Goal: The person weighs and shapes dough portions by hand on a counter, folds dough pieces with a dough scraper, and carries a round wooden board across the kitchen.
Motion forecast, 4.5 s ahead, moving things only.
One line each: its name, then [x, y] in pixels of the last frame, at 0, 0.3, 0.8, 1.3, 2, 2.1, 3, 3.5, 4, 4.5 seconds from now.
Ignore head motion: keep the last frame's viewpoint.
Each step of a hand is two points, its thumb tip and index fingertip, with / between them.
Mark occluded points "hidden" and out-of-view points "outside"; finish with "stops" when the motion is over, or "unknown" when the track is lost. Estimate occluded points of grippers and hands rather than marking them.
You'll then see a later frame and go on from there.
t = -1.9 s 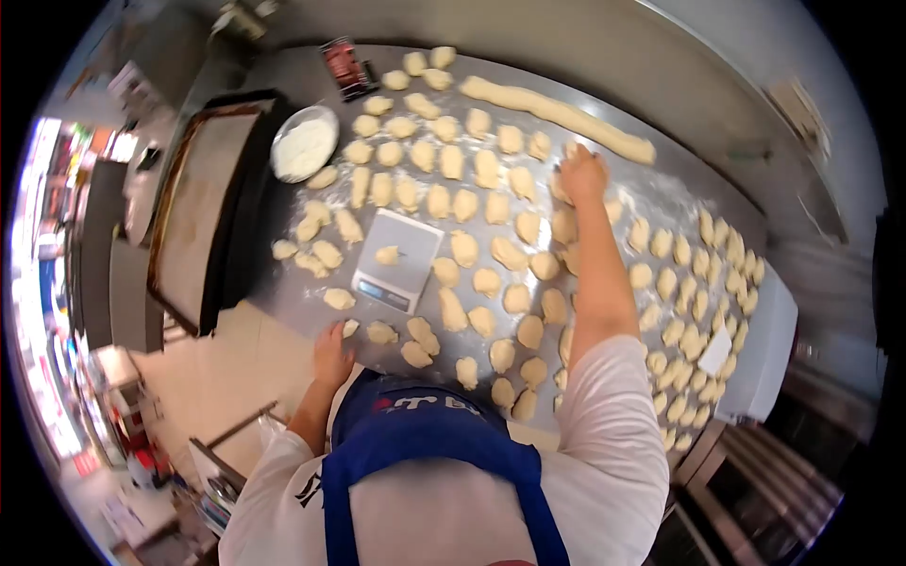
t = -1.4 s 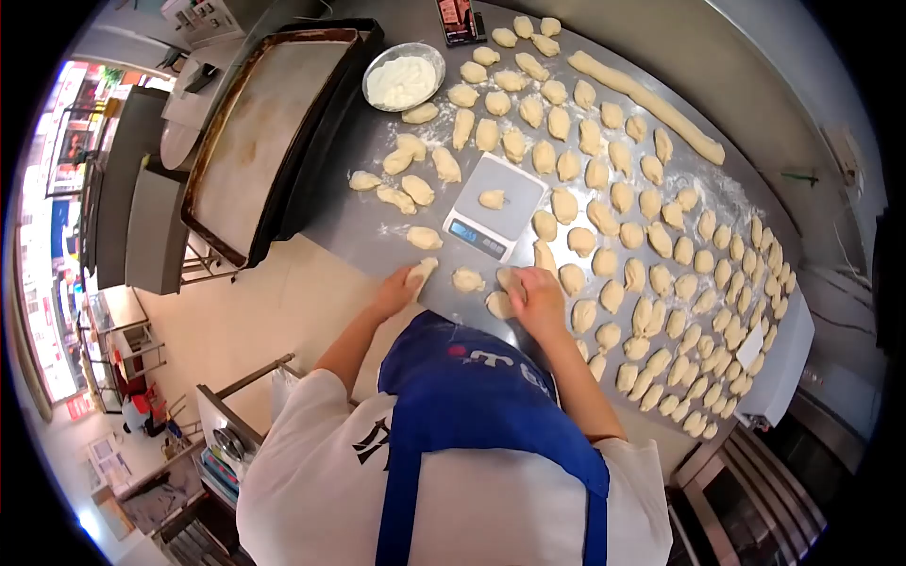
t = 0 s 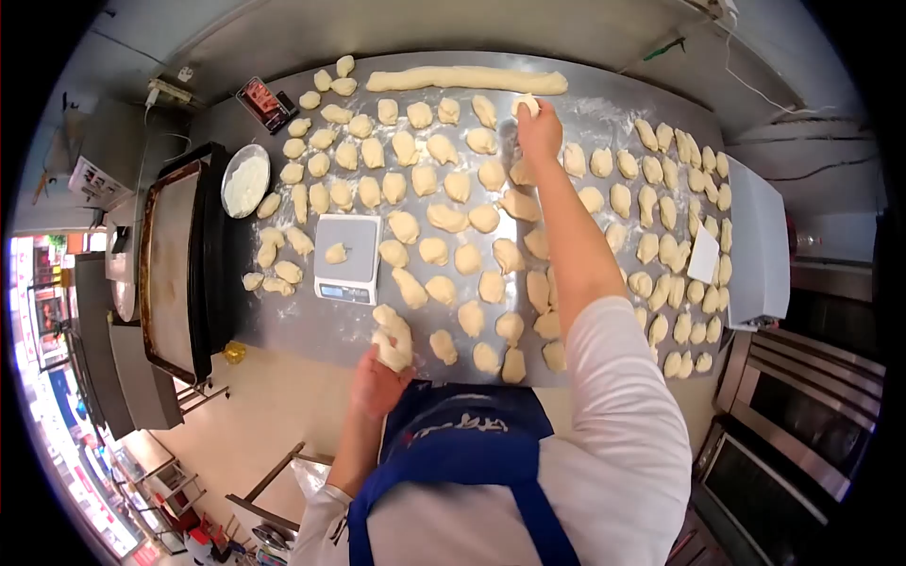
dough piece: [392, 344] [440, 279] [545, 117] [579, 117] stops
dough piece: [386, 318] [485, 140] hidden hidden hidden hidden hidden hidden hidden hidden
dough piece: [278, 286] [278, 286] [278, 286] [278, 286] [278, 286] [273, 273] [471, 252] [612, 120] [615, 129] [615, 129]
dough piece: [252, 282] [252, 282] [252, 282] [252, 282] [252, 282] [252, 282] [339, 310] hidden hidden hidden
dough piece: hidden hidden hidden hidden [270, 314] [256, 318] [320, 332] [565, 233] [698, 133] [716, 131]
left hand: [373, 345]/[394, 338] [432, 276]/[443, 276] [524, 249]/[520, 235] [437, 325]/[425, 304] [288, 319]/[280, 307] [276, 321]/[270, 312] [312, 323]/[330, 315] [518, 251]/[532, 248] [659, 245]/[662, 201] [572, 296]/[570, 272]
right hand: [520, 108]/[534, 104] [484, 156]/[487, 147] [550, 119]/[556, 104] [578, 136]/[588, 120] [292, 302]/[286, 286] [273, 289]/[268, 273] [474, 253]/[481, 238] [602, 127]/[609, 115] [670, 141]/[654, 136] [711, 134]/[716, 133]

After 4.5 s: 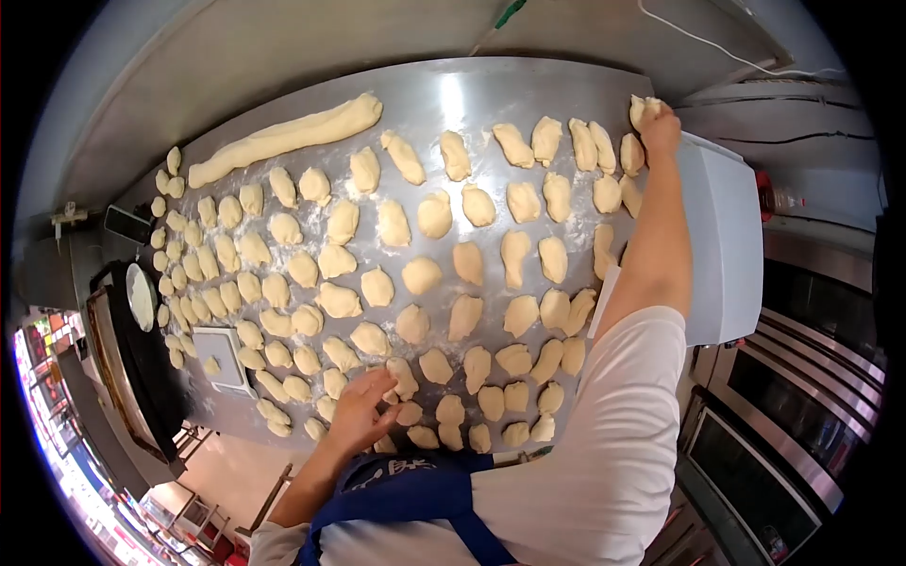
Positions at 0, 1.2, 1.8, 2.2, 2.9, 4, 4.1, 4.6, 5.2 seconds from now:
white dough scraper: [606, 297] [606, 297] [606, 297] [606, 297] [606, 297] [606, 297] [606, 297] [606, 297] [593, 236]
dough piece: [644, 110] [614, 105] stops
dough piece: [279, 427] [275, 430] [272, 435] [270, 438] [222, 422] [163, 346] [162, 347] [160, 355] [160, 355]
dough piece: [273, 412] [273, 412] [273, 412] [273, 412] [242, 407] hidden hidden hidden hidden
left hand: [397, 409]/[392, 383] [272, 435]/[255, 416] [281, 444]/[279, 437] [267, 445]/[265, 437] [221, 423]/[229, 418] [171, 352]/[161, 347] [170, 352]/[157, 352] [213, 405]/[196, 393] [300, 412]/[291, 395]
right hand: [641, 108]/[652, 103] [309, 411]/[302, 393] [306, 446]/[301, 431] [310, 441]/[313, 432] [226, 426]/[234, 413] [289, 462]/[292, 455] [298, 463]/[301, 455] [530, 375]/[556, 364] [597, 255]/[605, 237]

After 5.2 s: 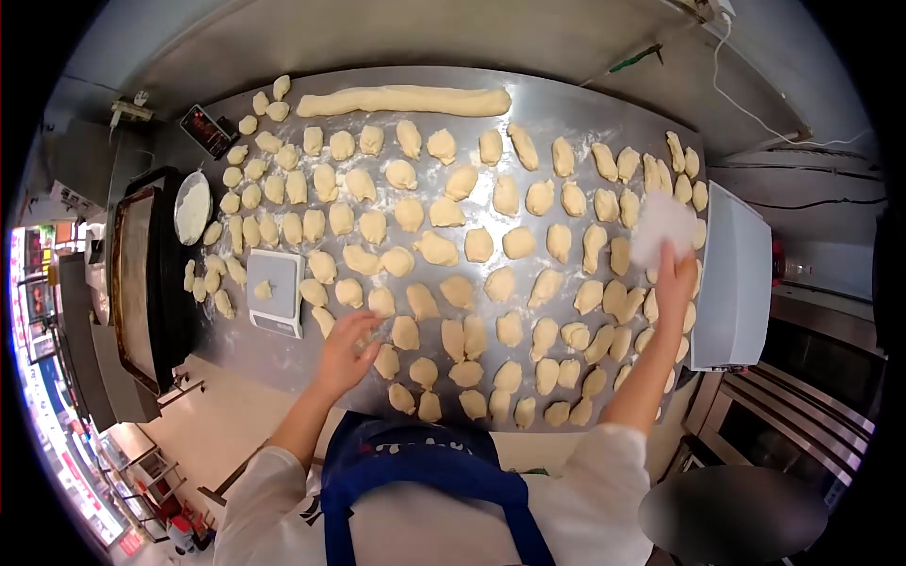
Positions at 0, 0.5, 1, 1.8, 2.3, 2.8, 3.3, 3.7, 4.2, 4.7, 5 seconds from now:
long dough rope: [403, 99] [403, 99] [384, 102] [297, 129] [336, 364] [277, 360] [285, 344] [279, 350] [258, 363] stops
white dough scraper: [662, 231] [503, 82] [443, 65] [326, 88] [422, 337] [443, 327] [463, 332] stops
left hand: [377, 343]/[375, 323] [391, 255]/[399, 242] [392, 96]/[403, 102] [249, 145]/[271, 123] [260, 368]/[287, 355] [222, 364]/[235, 359] [235, 348]/[255, 341] [250, 348]/[242, 335] [237, 362]/[227, 341] [202, 336]/[203, 323] [211, 345]/[205, 332]
right hand: [666, 242]/[669, 234] [509, 79]/[514, 75] [438, 54]/[445, 57] [320, 94]/[323, 94] [392, 357]/[394, 338] [371, 365]/[384, 348] [310, 384]/[308, 366] [270, 369]/[264, 346] [206, 361]/[209, 354] [190, 231]/[193, 230] [190, 225]/[194, 222]

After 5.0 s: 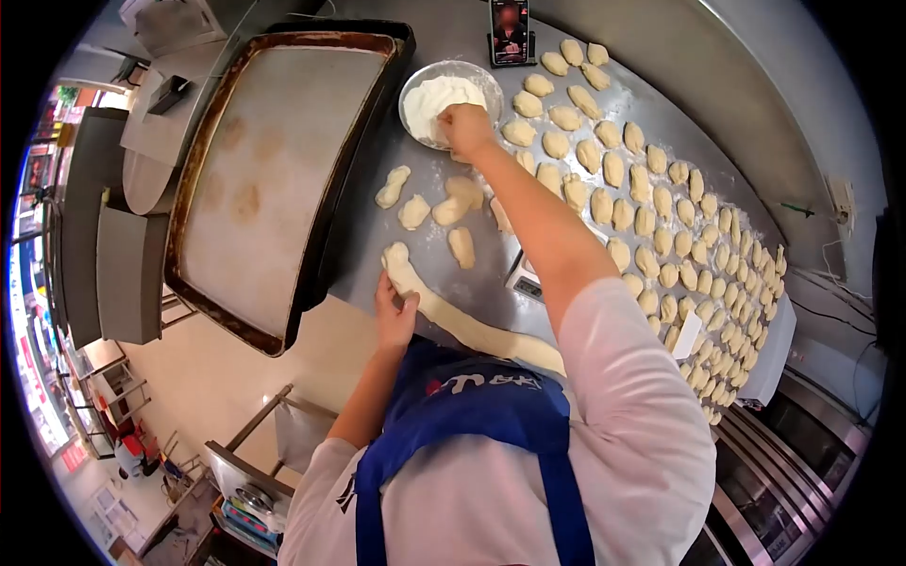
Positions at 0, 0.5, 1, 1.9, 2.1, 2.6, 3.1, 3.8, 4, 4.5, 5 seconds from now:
long dough rope: [467, 328] [451, 318] [489, 339] [470, 335] [468, 328] [492, 356] [498, 343] [465, 324] [484, 345] [448, 310] [450, 311]
left hand: [413, 294]/[394, 271] [450, 311]/[462, 313] [483, 354]/[492, 324] [426, 290]/[381, 275] [421, 274]/[401, 263] [515, 350]/[525, 322] [495, 302]/[500, 305] [538, 342]/[548, 323] [528, 341]/[528, 322] [513, 344]/[526, 323] [528, 338]/[526, 325]
right hand: [441, 121]/[443, 120] [470, 332]/[466, 323] [567, 379]/[567, 362] [505, 341]/[515, 305] [511, 339]/[519, 311] [523, 335]/[527, 307] [562, 369]/[585, 348] [544, 340]/[553, 331] [538, 339]/[552, 314] [523, 350]/[530, 337] [549, 336]/[552, 333]

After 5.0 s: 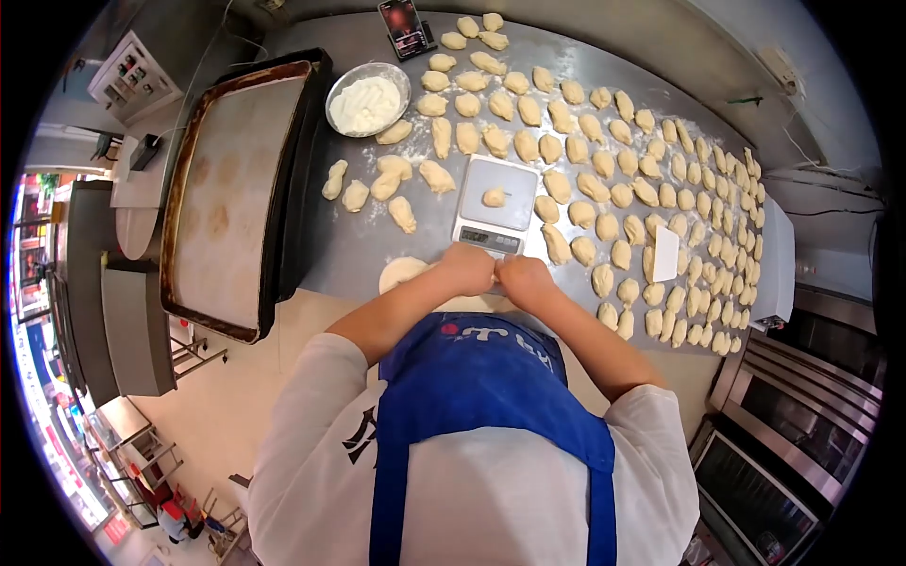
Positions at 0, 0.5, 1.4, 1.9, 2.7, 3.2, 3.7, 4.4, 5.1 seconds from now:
long dough rope: [402, 275] [404, 279] [445, 305] [409, 286] [409, 286] [409, 286] [422, 287] [445, 303] [460, 299]
small dough lump: [494, 197] [494, 197] [494, 197] [496, 197] [498, 237] [494, 275] [553, 286] [581, 282] [581, 282]
left hand: [485, 286]/[482, 275] [476, 284]/[474, 252] [478, 297]/[481, 282] [495, 230]/[483, 207] [486, 232]/[497, 223] [501, 275]/[503, 255] [492, 283]/[495, 282] [473, 287]/[463, 265] [492, 287]/[484, 287]
right hand: [503, 277]/[506, 274] [490, 217]/[505, 181] [500, 291]/[501, 283] [513, 196]/[515, 178] [510, 238]/[505, 219] [513, 258]/[501, 245] [547, 294]/[559, 280] [469, 291]/[468, 265] [501, 273]/[505, 269]

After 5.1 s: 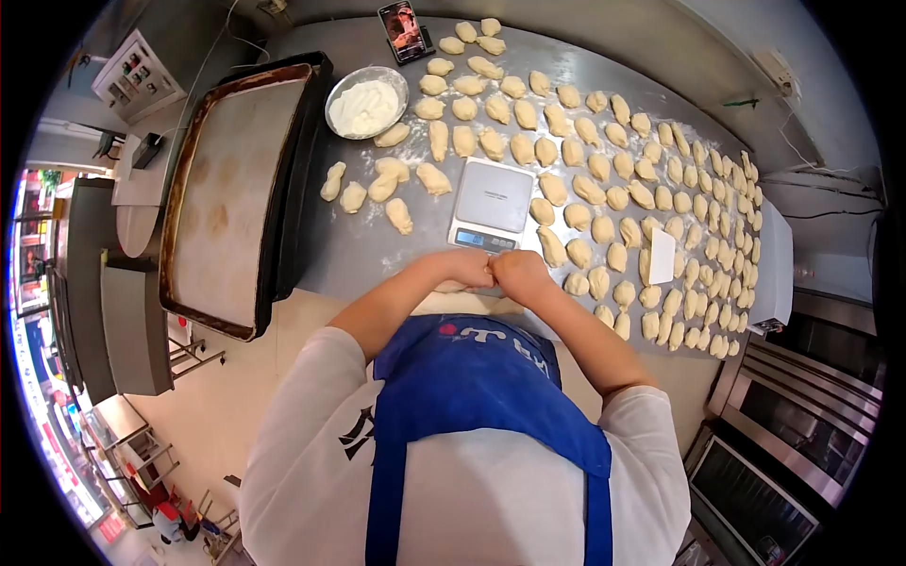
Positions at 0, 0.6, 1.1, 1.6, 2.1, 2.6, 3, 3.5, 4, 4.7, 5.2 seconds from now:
long dough rope: [456, 300] [457, 295] [453, 301] [450, 305] [461, 303] [422, 285] [467, 302] [453, 302] [462, 307] [458, 299] [457, 301]
left hand: [487, 288]/[480, 289] [459, 289]/[453, 265] [454, 286]/[453, 268] [473, 303]/[480, 287] [504, 299]/[503, 276] [513, 295]/[506, 268] [468, 286]/[462, 266] [476, 276]/[475, 261] [487, 289]/[469, 283] [441, 287]/[435, 272] [463, 285]/[456, 264]
right hand: [497, 274]/[501, 270] [476, 232]/[475, 201] [477, 284]/[473, 268] [481, 289]/[481, 278] [503, 277]/[507, 273] [509, 224]/[514, 223] [516, 198]/[529, 187] [479, 275]/[477, 251] [496, 286]/[498, 284] [504, 214]/[505, 200] [518, 299]/[521, 276]

